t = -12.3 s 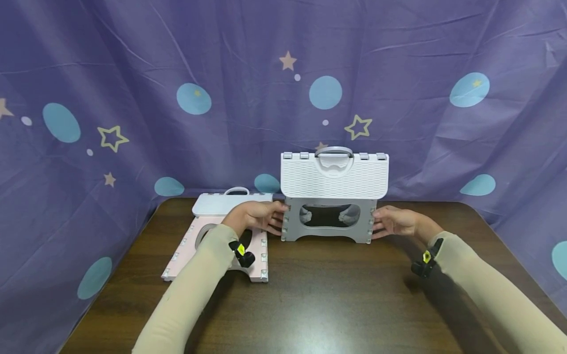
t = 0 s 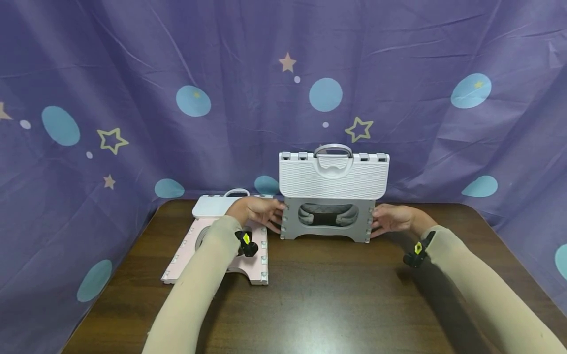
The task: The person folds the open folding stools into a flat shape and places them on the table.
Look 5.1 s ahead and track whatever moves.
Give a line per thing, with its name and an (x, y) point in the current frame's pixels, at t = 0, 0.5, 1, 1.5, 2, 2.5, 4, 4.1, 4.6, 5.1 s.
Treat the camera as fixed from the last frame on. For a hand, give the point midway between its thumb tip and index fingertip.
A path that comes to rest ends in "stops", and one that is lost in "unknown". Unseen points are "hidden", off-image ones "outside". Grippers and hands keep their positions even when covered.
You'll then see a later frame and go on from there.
left hand: (281, 211) (283, 211) (283, 211) (281, 211) (275, 202) stops
right hand: (360, 217) (360, 217) (360, 217) (362, 217) (365, 211) (364, 205) stops

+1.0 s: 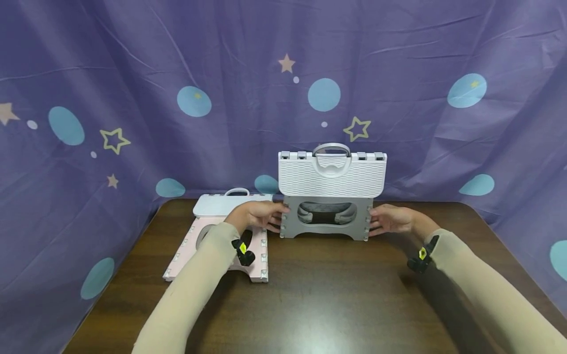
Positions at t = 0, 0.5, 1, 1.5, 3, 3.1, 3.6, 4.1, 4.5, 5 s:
left hand: (283, 210) (281, 210) (275, 201) stops
right hand: (358, 215) (360, 215) (364, 209) (362, 204) stops

